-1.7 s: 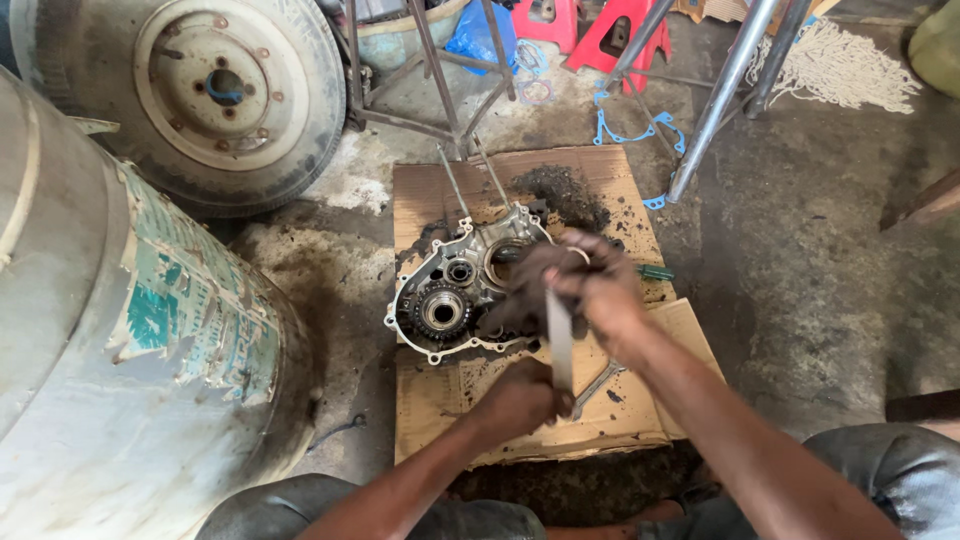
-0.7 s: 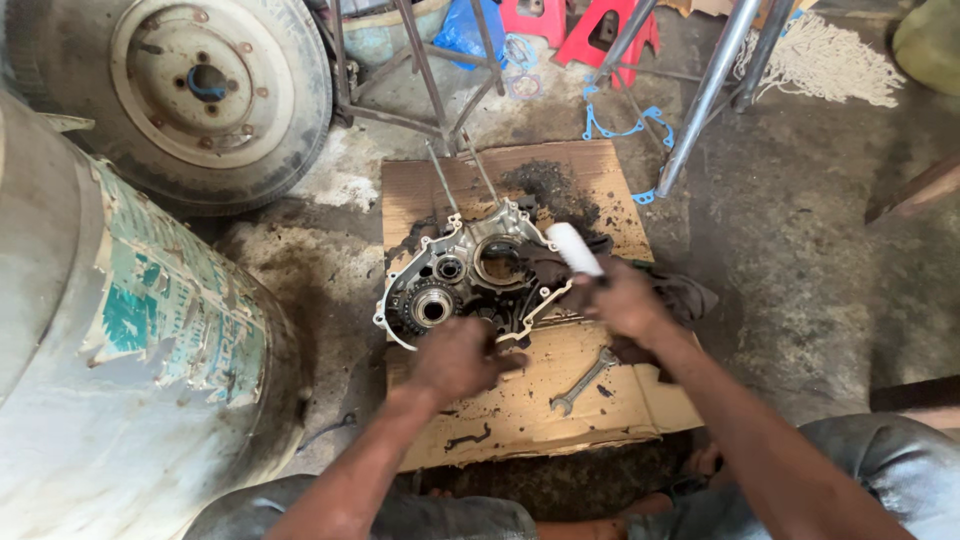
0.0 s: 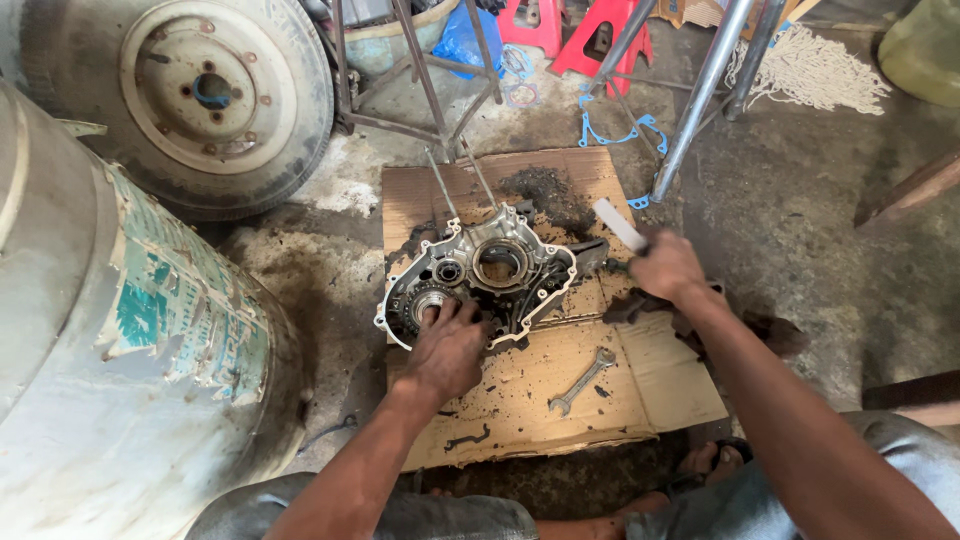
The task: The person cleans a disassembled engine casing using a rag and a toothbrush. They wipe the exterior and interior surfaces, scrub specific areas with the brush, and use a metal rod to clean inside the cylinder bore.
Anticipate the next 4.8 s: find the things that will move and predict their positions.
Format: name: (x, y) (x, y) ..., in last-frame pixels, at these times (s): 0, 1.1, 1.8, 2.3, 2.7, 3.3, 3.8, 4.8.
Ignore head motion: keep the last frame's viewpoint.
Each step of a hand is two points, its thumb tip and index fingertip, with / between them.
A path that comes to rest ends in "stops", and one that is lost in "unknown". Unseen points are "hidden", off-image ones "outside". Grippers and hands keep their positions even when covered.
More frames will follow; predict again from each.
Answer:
metal engine casing half with gears and two studs: (471, 280) (433, 260) stops
flat metal scraper blade: (626, 231) (579, 324) (575, 324) (574, 327) (574, 329) (570, 327) (566, 321) (579, 315)
left hand: (457, 359)/(480, 343) (486, 315)/(482, 281) (482, 328)/(494, 304) (476, 332)/(494, 302) (466, 334)/(493, 300) (467, 333)/(494, 302) (476, 330)/(493, 299) (487, 326)/(494, 302)
right hand: (644, 264)/(641, 243) (624, 344)/(623, 340) (617, 339)/(620, 358) (609, 347)/(614, 353) (612, 350)/(612, 355) (605, 353)/(605, 343) (577, 337)/(559, 322) (622, 349)/(614, 320)

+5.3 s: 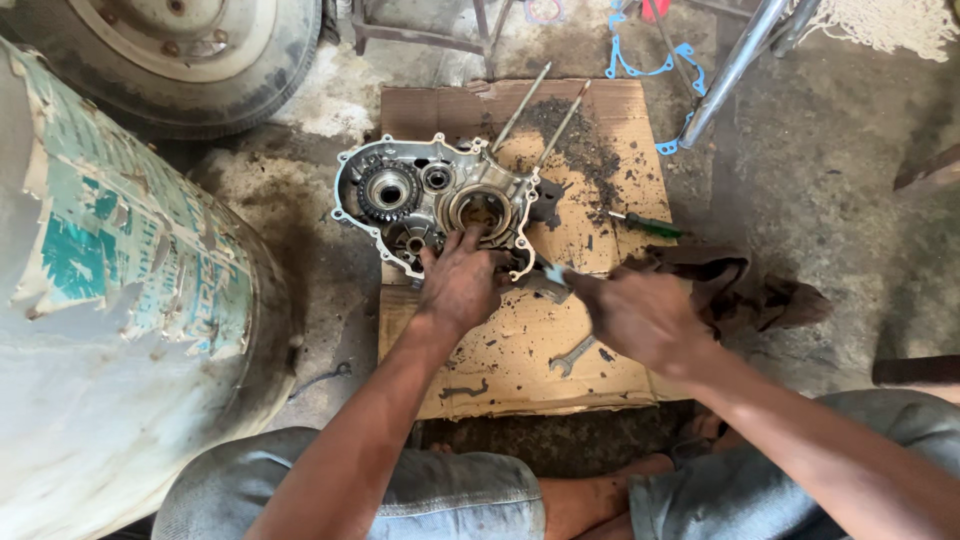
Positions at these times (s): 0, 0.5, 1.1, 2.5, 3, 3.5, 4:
left hand: (497, 286)/(508, 262) (492, 286)/(508, 261) (490, 285)/(508, 262) (484, 288)/(510, 261) (481, 287)/(508, 261) stops
right hand: (613, 299)/(611, 288) (589, 277)/(578, 265) (610, 285)/(592, 262) (601, 305)/(608, 304) (592, 291)/(594, 281) (593, 291)/(590, 282) (567, 287)/(586, 320)

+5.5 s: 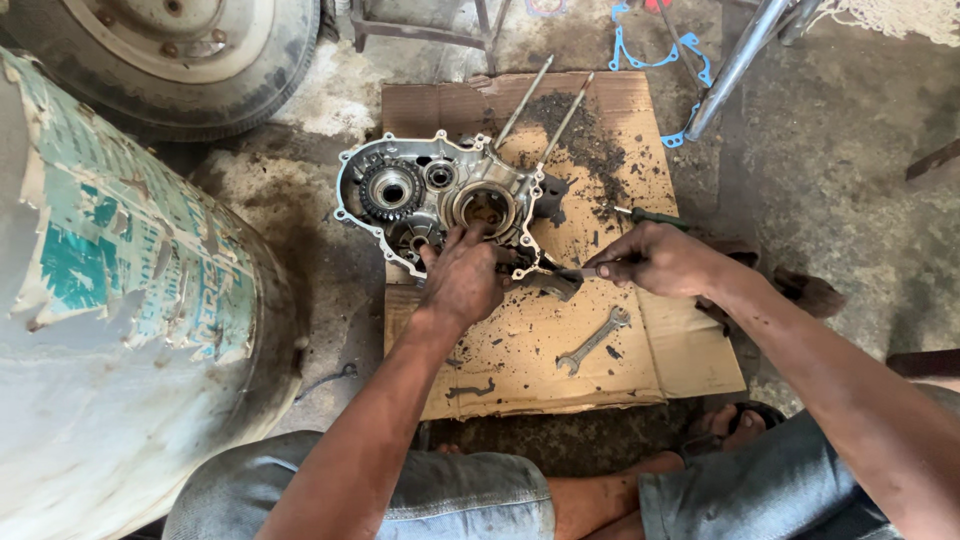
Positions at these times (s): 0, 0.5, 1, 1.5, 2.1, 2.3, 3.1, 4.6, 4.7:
flat metal scraper blade: (591, 272) (572, 268) (554, 284) (557, 285) (557, 287) (557, 287) (598, 264) (591, 196) (575, 193)
left hand: (489, 286)/(514, 259) (486, 287)/(513, 258) (509, 299)/(515, 262) (479, 296)/(518, 261) (463, 297)/(515, 261) (475, 294)/(514, 259) (506, 282)/(510, 244) (518, 277)/(469, 214) (518, 275)/(470, 214)
right hand: (603, 280)/(590, 274) (573, 275)/(576, 276) (570, 299)/(562, 285) (584, 300)/(556, 285) (571, 299)/(554, 286) (568, 301)/(556, 285) (591, 275)/(589, 256) (609, 208)/(603, 200) (601, 206)/(604, 209)

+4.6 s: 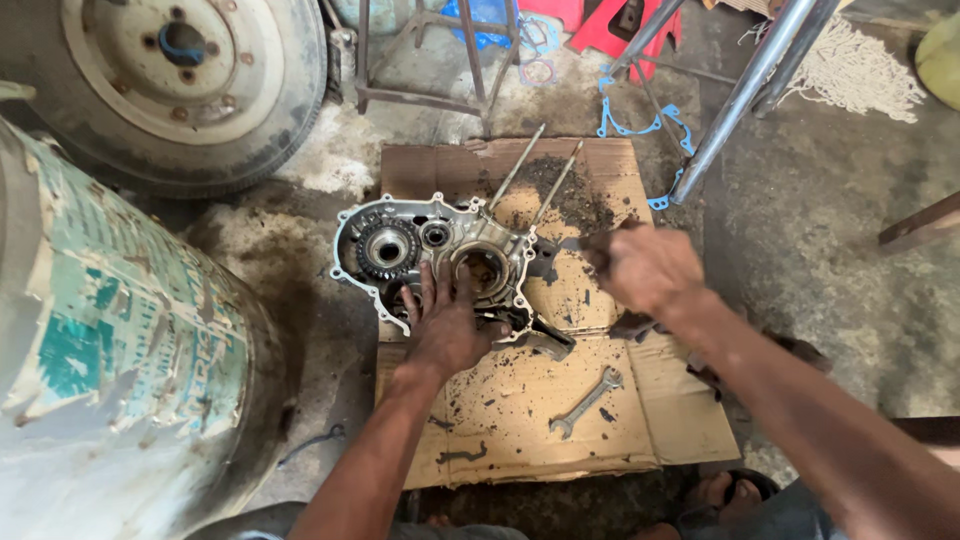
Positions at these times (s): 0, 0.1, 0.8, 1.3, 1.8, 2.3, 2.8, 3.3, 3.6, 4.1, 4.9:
metal engine casing half with gears and two studs: (438, 267) (438, 266) (436, 263) (437, 262) (435, 265) (434, 264) (436, 264) (439, 263) (438, 271) (419, 301) (477, 269)
flat metal scraper blade: (582, 246) (565, 243) (576, 233) (564, 239) (569, 230) (592, 222) (570, 232) (588, 239) (623, 263) (618, 267) (632, 267)
left hand: (510, 328)/(461, 263) (510, 326)/(462, 263) (510, 324)/(462, 260) (508, 327)/(462, 261) (508, 328)/(461, 260) (508, 330)/(461, 262) (509, 331)/(464, 261) (509, 328)/(463, 258) (541, 231)/(501, 183) (551, 227)/(521, 193) (595, 182)/(497, 88)
right hand: (600, 259)/(594, 249) (592, 257)/(595, 258) (597, 249)/(606, 254) (580, 246)/(590, 249) (605, 244)/(612, 252) (586, 229)/(585, 226) (557, 240)/(550, 236) (578, 239)/(582, 236) (621, 266)/(629, 248) (611, 269)/(615, 258) (630, 281)/(626, 261)

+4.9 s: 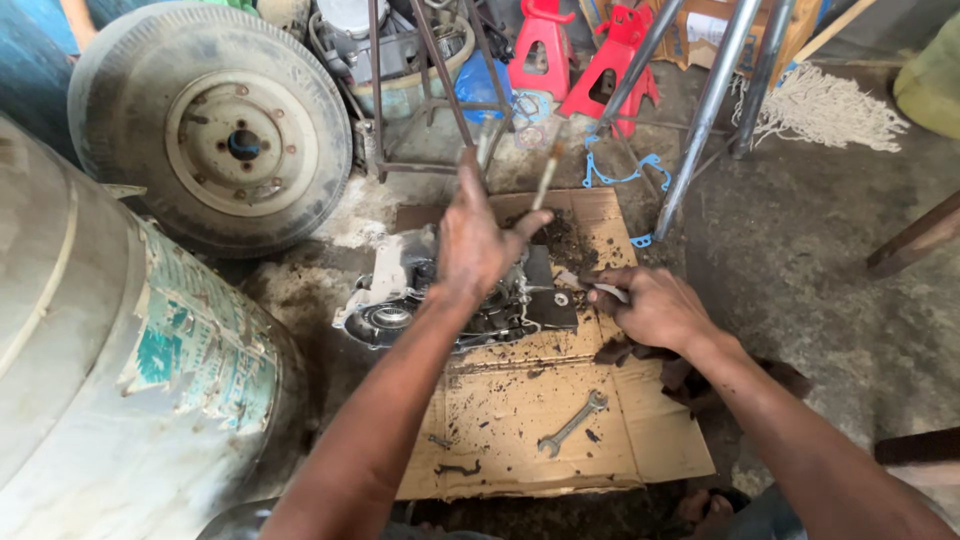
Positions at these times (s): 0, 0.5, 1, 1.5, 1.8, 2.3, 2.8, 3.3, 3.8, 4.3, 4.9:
metal engine casing half with gears and two studs: (450, 293) (451, 288) (477, 309) (472, 313) (454, 310) (431, 310) stops
flat metal scraper blade: (594, 287) (587, 293) (600, 310) (597, 272) (583, 224) (541, 205) (527, 199) (508, 232) (512, 219) (506, 232) (497, 228)
left hand: (547, 215)/(459, 144) (540, 204)/(464, 165) (552, 264)/(519, 175) (455, 221)/(381, 183) (454, 221)/(360, 168) (438, 226)/(335, 175) (439, 228)/(338, 181) (438, 224)/(343, 178) (442, 228)/(326, 180) (432, 221)/(358, 182) (434, 220)/(348, 177)
right hand: (591, 299)/(591, 281) (578, 310)/(565, 285) (608, 339)/(604, 300) (604, 278)/(599, 238) (579, 181)/(558, 181) (600, 116)/(567, 172) (585, 102)/(549, 162) (566, 138)/(500, 169) (560, 123)/(525, 184) (558, 136)/(520, 190) (519, 138)/(504, 197)

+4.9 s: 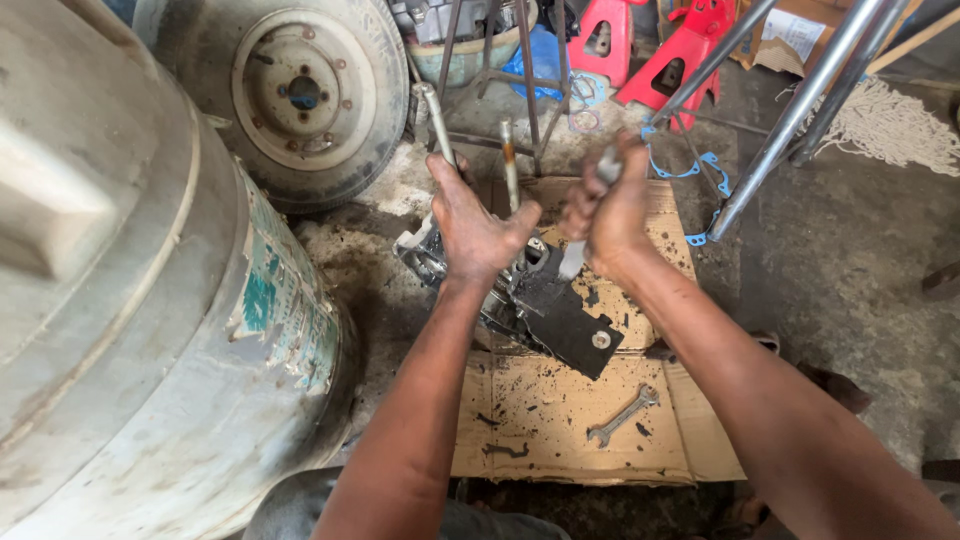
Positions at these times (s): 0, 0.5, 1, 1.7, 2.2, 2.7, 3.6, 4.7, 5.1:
flat metal scraper blade: (590, 216) (597, 217) (608, 208) (585, 228) (578, 224) (584, 222) (571, 227) stops
right hand: (627, 131)/(601, 187) (689, 132)/(614, 162) (689, 125)/(639, 176) (658, 140)/(611, 192) (621, 129)/(593, 191) (659, 127)/(614, 180) (622, 144)/(585, 197) (613, 135)/(582, 190) (619, 145)/(585, 205)

